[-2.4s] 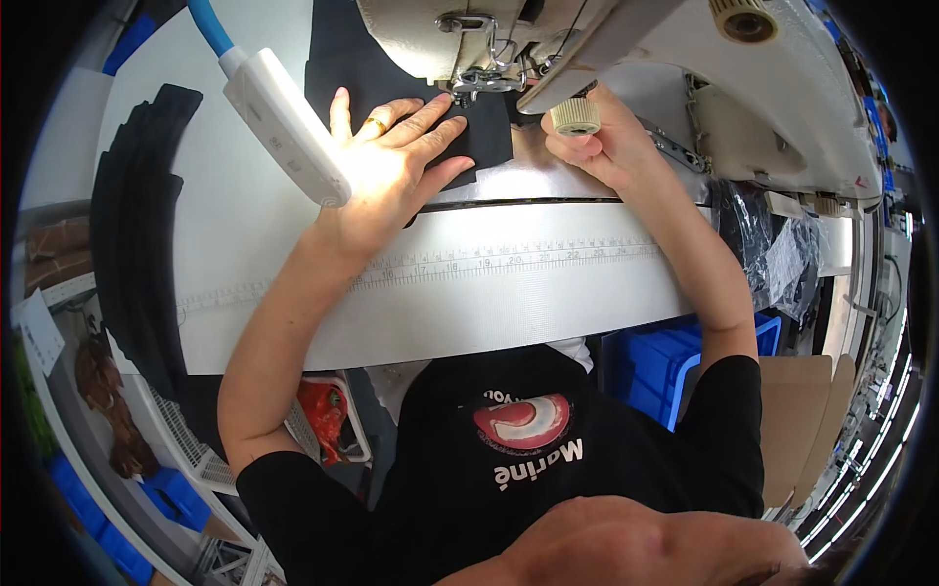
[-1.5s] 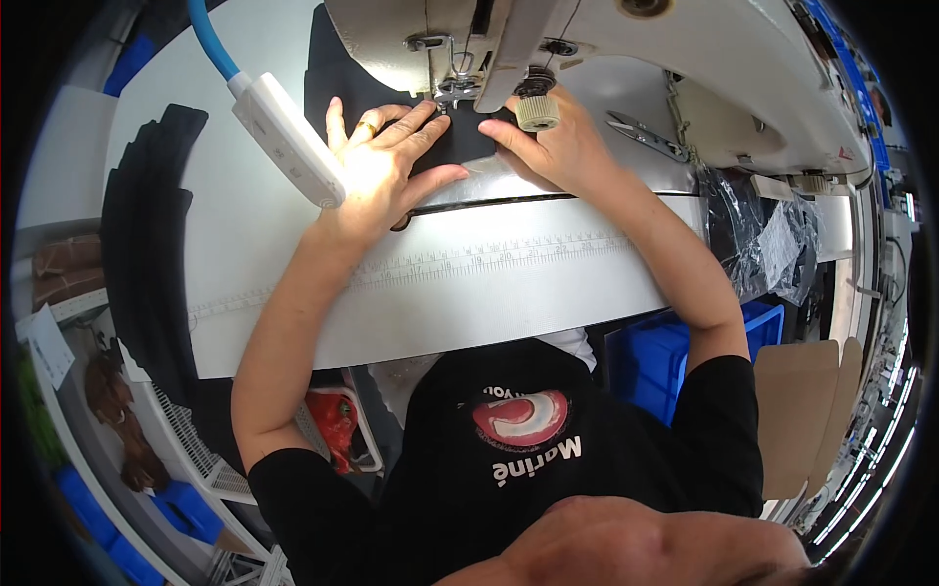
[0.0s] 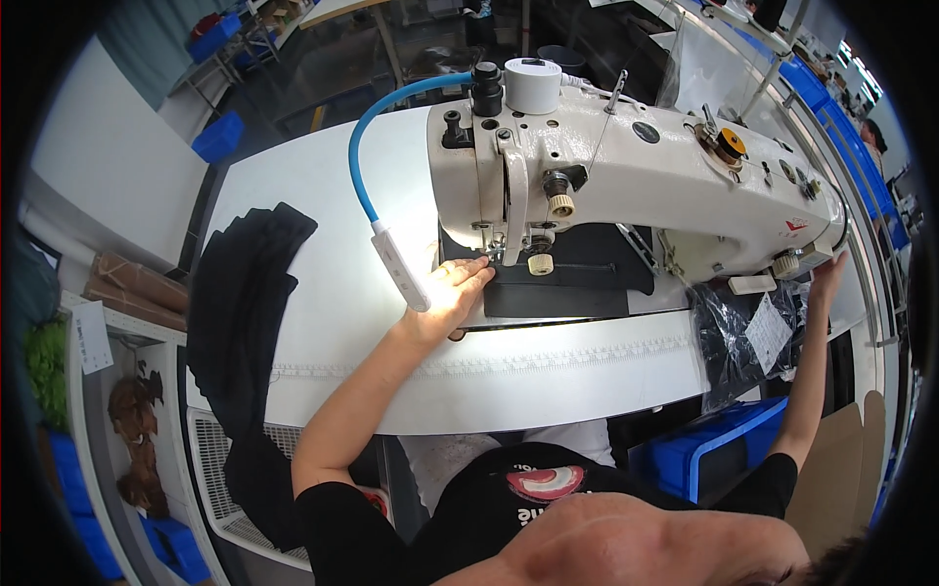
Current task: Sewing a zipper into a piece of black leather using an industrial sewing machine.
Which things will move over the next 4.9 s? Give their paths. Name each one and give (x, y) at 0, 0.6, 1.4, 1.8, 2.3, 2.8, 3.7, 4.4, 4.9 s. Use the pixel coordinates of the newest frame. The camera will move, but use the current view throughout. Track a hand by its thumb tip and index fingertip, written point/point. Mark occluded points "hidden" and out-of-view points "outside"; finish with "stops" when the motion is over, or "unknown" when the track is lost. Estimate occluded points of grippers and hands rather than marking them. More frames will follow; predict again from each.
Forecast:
black leather panel with zipper: (555, 271) (550, 275) (548, 313) (553, 303) (551, 302) (551, 301) (546, 296) (547, 261) (548, 262)
metal thread snips: (635, 245) (635, 245) (635, 245) (635, 245) (635, 245) (635, 245) (651, 219) hidden hidden
left hand: (474, 285)/(487, 270) (473, 284)/(480, 266) (485, 336)/(482, 326) (494, 297)/(475, 310) (496, 291)/(461, 313) (498, 283)/(470, 307) (478, 354)/(494, 341) (479, 289)/(489, 266) (478, 291)/(487, 272)
right hand: (855, 236)/(841, 224) (762, 259)/(764, 241) (546, 444)/(541, 419) (514, 387)/(500, 343) (505, 392)/(495, 343) (499, 395)/(495, 345) (642, 238)/(628, 238) (678, 263)/(679, 238) (860, 209)/(850, 204)

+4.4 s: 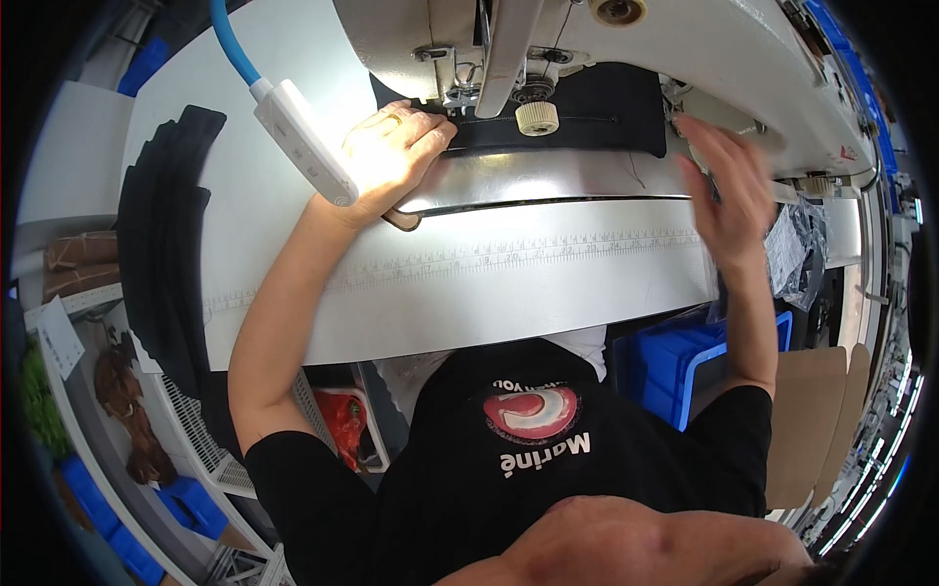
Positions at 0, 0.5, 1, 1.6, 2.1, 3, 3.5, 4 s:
left hand: (436, 158)/(448, 127) (435, 161)/(446, 136) (433, 159)/(447, 130) (435, 153)/(449, 125) (424, 151)/(441, 130) (430, 149)/(445, 130) (425, 159)/(442, 134) (421, 141)/(445, 121)
right hand: (701, 146)/(708, 117) (880, 164)/(869, 152) (880, 143)/(872, 137) (881, 149)/(872, 139) (882, 152)/(872, 140) (877, 161)/(866, 144) (881, 126)/(875, 119) (879, 123)/(875, 120)

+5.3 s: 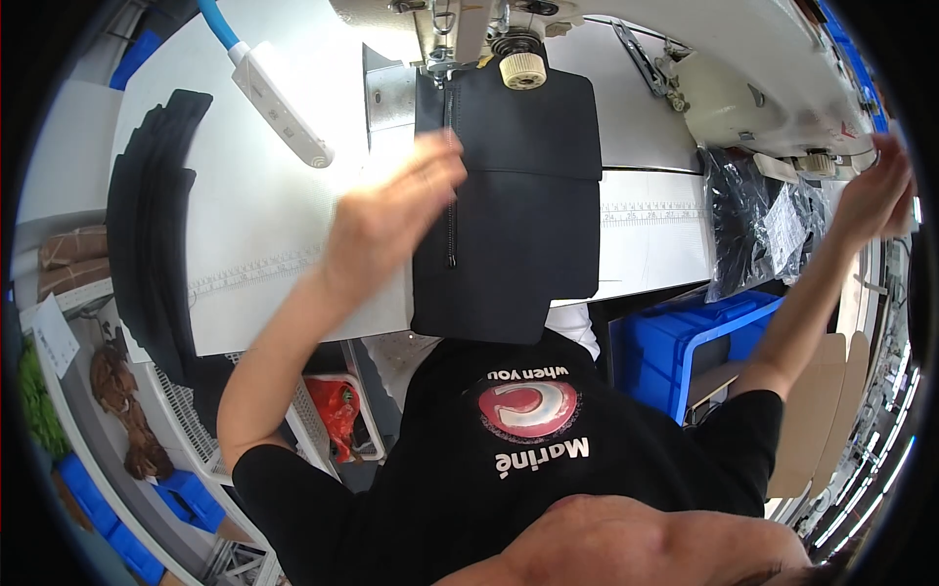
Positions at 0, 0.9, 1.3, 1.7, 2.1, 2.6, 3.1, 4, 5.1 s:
black leather panel with zipper: (506, 198) (520, 192) (519, 191) (518, 190) (517, 187) (520, 183) (519, 185) (522, 186) (514, 182)
left hand: (447, 204)/(458, 182) (439, 147)/(435, 106) (436, 148)/(442, 105) (439, 152)/(450, 106) (443, 155)/(452, 106) (439, 150)/(451, 103) (437, 152)/(449, 104) (441, 150)/(449, 104) (433, 156)/(440, 106)
right hand: (863, 142)/(844, 102) (469, 119)/(457, 103) (576, 136)/(550, 100) (881, 161)/(880, 158) (883, 133)/(875, 127) (878, 120)/(868, 122) unknown

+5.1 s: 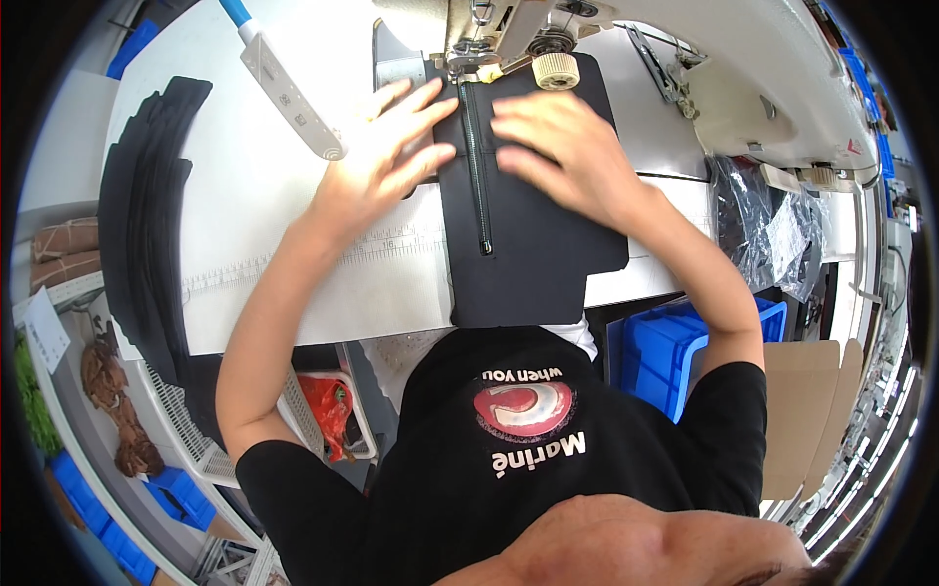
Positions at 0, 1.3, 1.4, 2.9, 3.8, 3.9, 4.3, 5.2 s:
black leather panel with zipper: (525, 183) (529, 183) (528, 183) (531, 181) (523, 154) (522, 146) (519, 122) (508, 104)
left hand: (443, 153)/(453, 102) (466, 296)/(499, 259) (465, 297)/(498, 259) (450, 161)/(443, 135) (452, 148)/(457, 110) (451, 146)/(454, 108) (453, 141)/(457, 110) (453, 134)/(454, 103)
right hand: (502, 173)/(494, 130) (550, 289)/(542, 255) (545, 247)/(533, 212) (533, 278)/(493, 258) (515, 227)/(482, 202) (514, 218)/(481, 193) (509, 186)/(479, 161) (523, 75)/(512, 94)

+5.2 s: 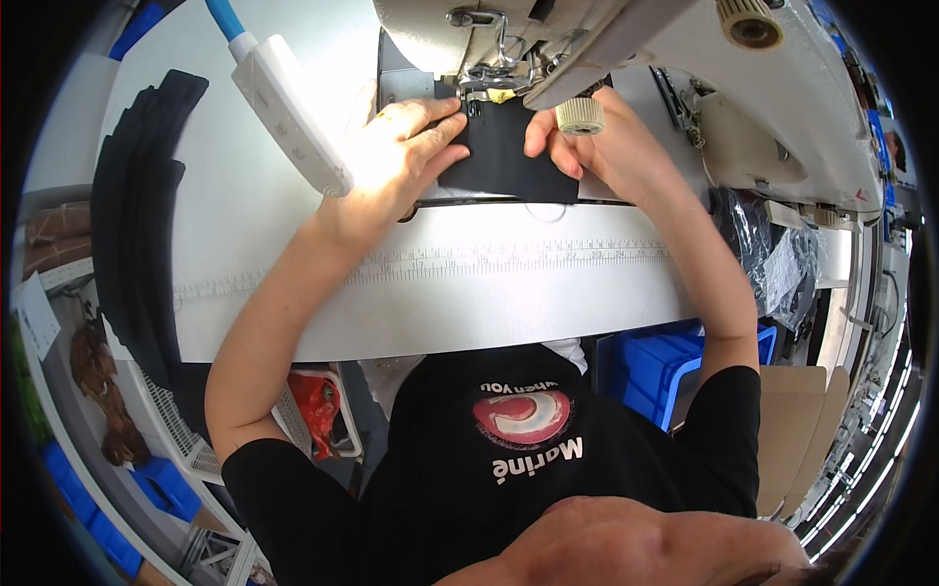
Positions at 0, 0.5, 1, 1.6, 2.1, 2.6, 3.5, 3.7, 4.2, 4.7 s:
black leather panel with zipper: (516, 125) (507, 106) (508, 106) (509, 108) (545, 159) (551, 162) (548, 176) (548, 173) (546, 156) (543, 156)
left hand: (457, 153)/(461, 120) (451, 144)/(454, 112) (451, 135)/(456, 108) (444, 131)/(451, 107) (472, 254)/(489, 192) (417, 162)/(456, 115) (418, 168)/(459, 125) (422, 167)/(461, 125) (401, 154)/(463, 110) (417, 152)/(457, 111)
right hand: (535, 96)/(522, 114) (502, 145)/(501, 129) (524, 120)/(530, 95) (596, 17)/(606, 13) (659, 200)/(675, 216) unknown

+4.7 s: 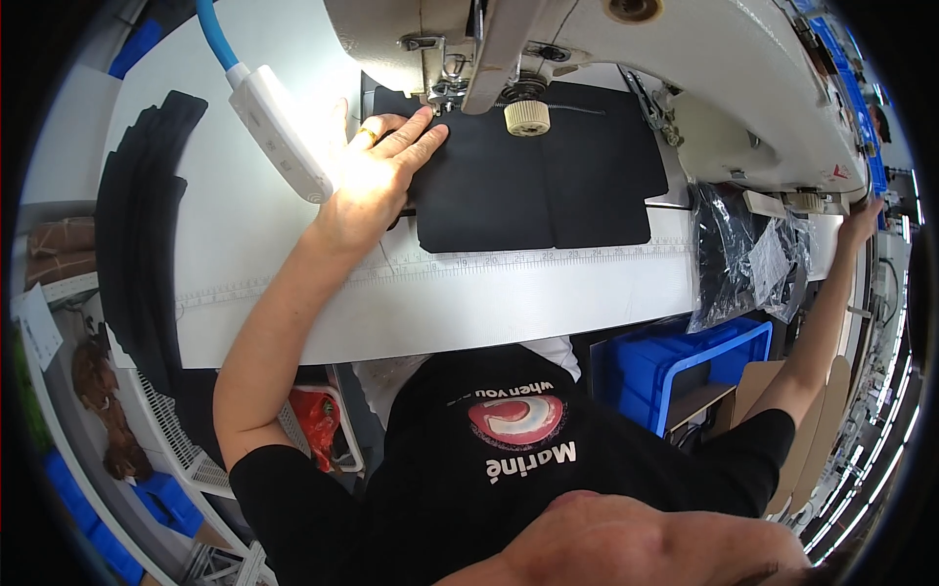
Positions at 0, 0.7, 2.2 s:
black leather panel with zipper: (521, 164) (527, 161) (487, 369)
metal thread snips: (643, 101) (643, 101) (500, 262)
left hand: (402, 166)/(437, 126) (401, 178)/(436, 126) (415, 377)/(430, 356)
right hand: (874, 194)/(858, 181) (851, 205)/(842, 187) (503, 259)/(505, 231)

